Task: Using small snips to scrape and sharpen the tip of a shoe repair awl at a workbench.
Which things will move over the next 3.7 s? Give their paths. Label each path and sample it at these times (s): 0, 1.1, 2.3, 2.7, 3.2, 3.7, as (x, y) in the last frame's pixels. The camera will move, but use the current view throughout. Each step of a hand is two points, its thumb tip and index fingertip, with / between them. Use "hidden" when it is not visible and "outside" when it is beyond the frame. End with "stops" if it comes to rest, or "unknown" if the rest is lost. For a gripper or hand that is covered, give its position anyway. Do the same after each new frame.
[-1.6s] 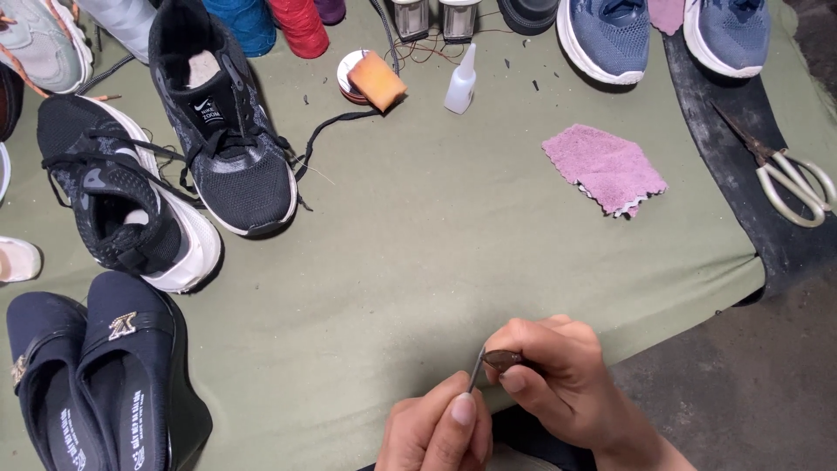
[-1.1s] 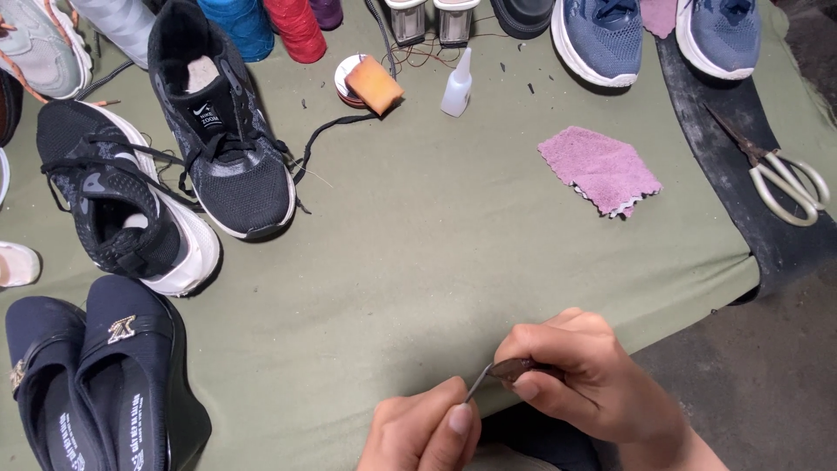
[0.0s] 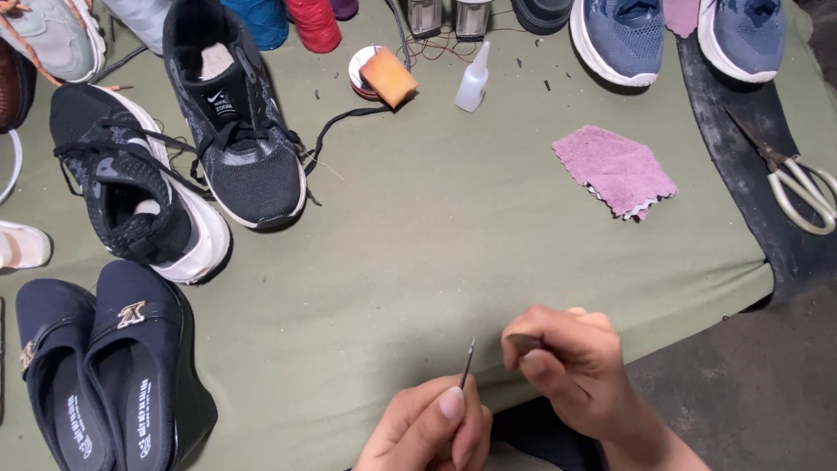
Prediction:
wooden-handled awl: (464, 375) (453, 398) (476, 417) (481, 424) stops
small pink thread snips: (534, 345) (523, 372) (506, 415) (506, 426) (514, 431) (520, 426)
left hand: (460, 393)/(458, 455) (447, 414)/outside (473, 431)/outside (476, 436)/outside (481, 440)/outside (476, 440)/(435, 470)
right hand: (533, 352)/(518, 364) (509, 386)/(527, 393) (499, 432)/(514, 415) (501, 443)/(508, 415) (514, 451)/(512, 427) (506, 439)/(520, 441)

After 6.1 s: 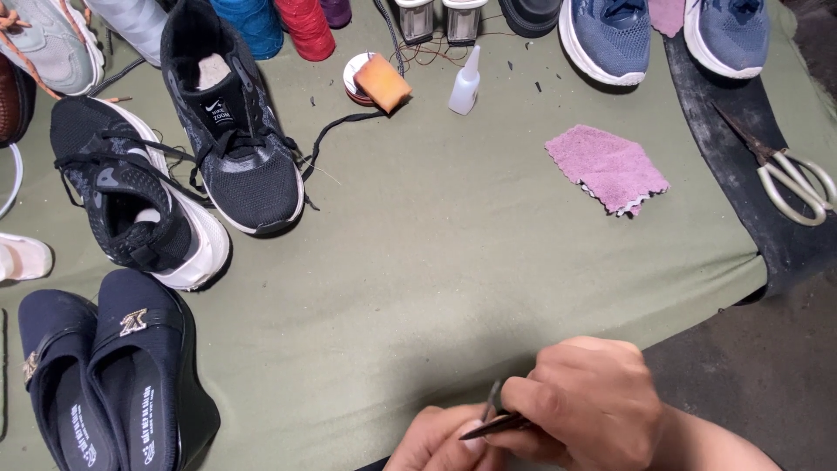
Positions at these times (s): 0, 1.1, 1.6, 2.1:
wooden-handled awl: (488, 411) (482, 425) (453, 399) (425, 374)
small pink thread snips: (510, 421) (514, 402) (516, 399) (534, 352)
left hand: (481, 429)/(524, 448) (479, 435)/outside unknown
right hand: (490, 440)/(527, 409) (512, 421)/(510, 399) (513, 422)/(508, 391) (516, 370)/(514, 361)

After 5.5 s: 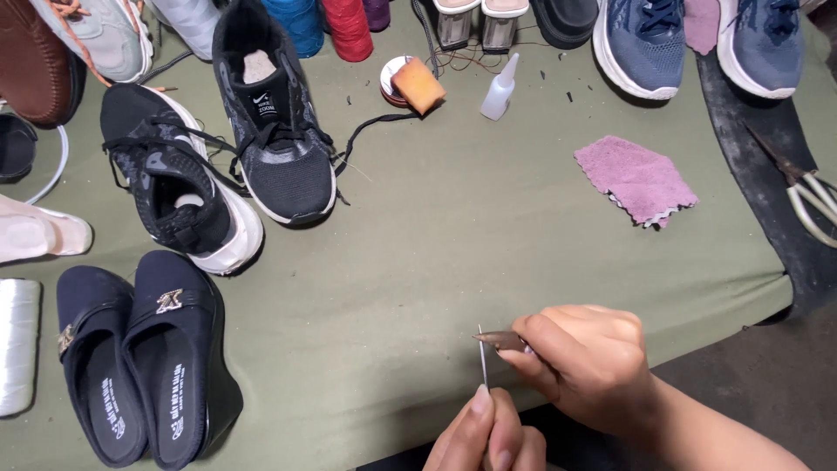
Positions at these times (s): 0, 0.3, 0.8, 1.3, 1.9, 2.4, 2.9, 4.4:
wooden-handled awl: (485, 374) (477, 329) (479, 320) (523, 356) (513, 357) (508, 362) (493, 359) (389, 247)
small pink thread snips: (517, 343) (498, 292) (604, 252) (637, 333) (592, 328) (590, 317) (559, 286) (477, 275)
left hand: (487, 394)/(501, 463) (478, 335)/(498, 390) (484, 333)/(501, 395) (524, 366)/(533, 433) (516, 370)/(526, 439) (505, 377)/(506, 445) (488, 369)/(485, 426) (410, 247)/(403, 245)
right hand: (514, 357)/(527, 349) (483, 299)/(541, 306) (590, 267)/(568, 284) (569, 347)/(528, 318) (574, 337)/(562, 336) (576, 327)/(564, 335) (545, 292)/(510, 286) (465, 278)/(475, 262)

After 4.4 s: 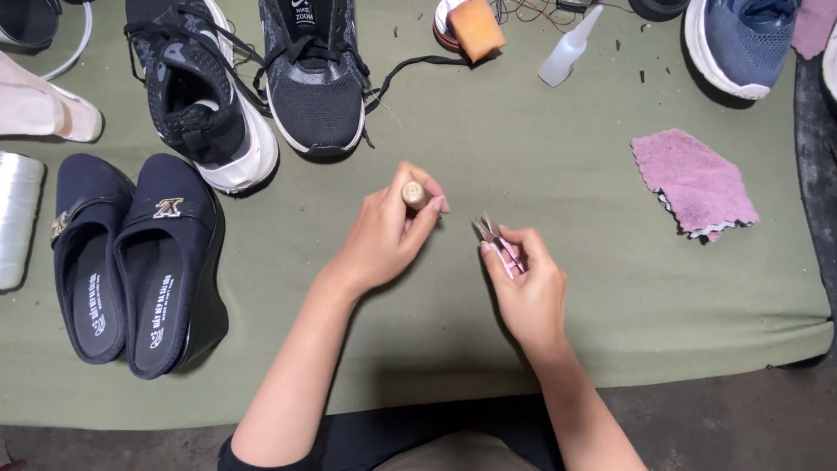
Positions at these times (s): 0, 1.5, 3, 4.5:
wooden-handled awl: (416, 196) (392, 189) (388, 189) (383, 186)
small pink thread snips: (501, 250) (459, 237) (484, 252) (461, 244)
left hand: (439, 201)/(431, 198) (411, 178)/(405, 184) (407, 182)/(399, 183) (400, 176)/(396, 183)
right hand: (487, 250)/(501, 236) (450, 237)/(458, 240) (475, 264)/(497, 242) (464, 251)/(474, 257)

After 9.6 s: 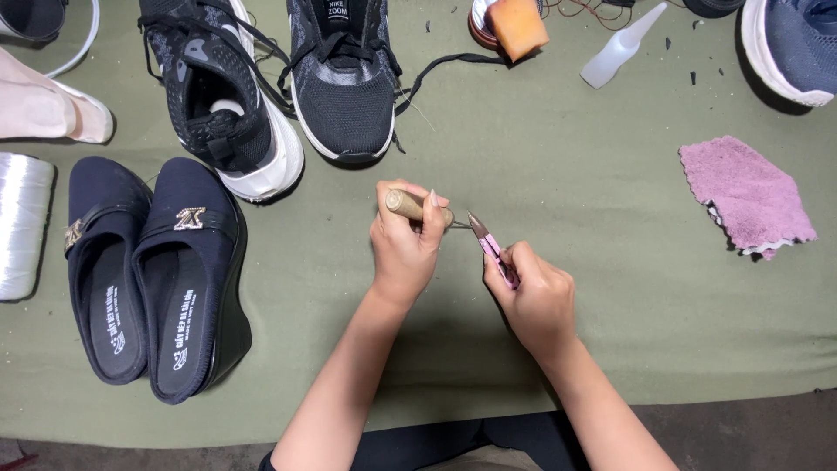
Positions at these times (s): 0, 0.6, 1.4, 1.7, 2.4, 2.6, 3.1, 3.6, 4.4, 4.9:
wooden-handled awl: (415, 209) (414, 205) (421, 290) (484, 334) (514, 396) (512, 393) (455, 217) (456, 174) (437, 159) (446, 159)
small pink thread snips: (490, 249) (490, 244) (579, 218) (577, 211) (592, 220) (592, 220) (566, 215) (567, 216) (500, 213) (501, 216)
left hand: (429, 194)/(421, 201) (433, 194)/(425, 200) (435, 295)/(426, 280) (492, 380)/(496, 395) (529, 466)/(525, 470) outside/(510, 470) (477, 217)/(465, 210) (478, 174)/(463, 173) (459, 145)/(444, 146) (468, 154)/(452, 153)
right hand: (492, 258)/(505, 272) (489, 254)/(504, 271) (575, 235)/(593, 243) (581, 230)/(597, 201) (536, 347)/(533, 351) (533, 341)/(529, 344) (569, 229)/(586, 213) (567, 238)/(588, 227) (497, 221)/(506, 206) (497, 226)/(508, 218)

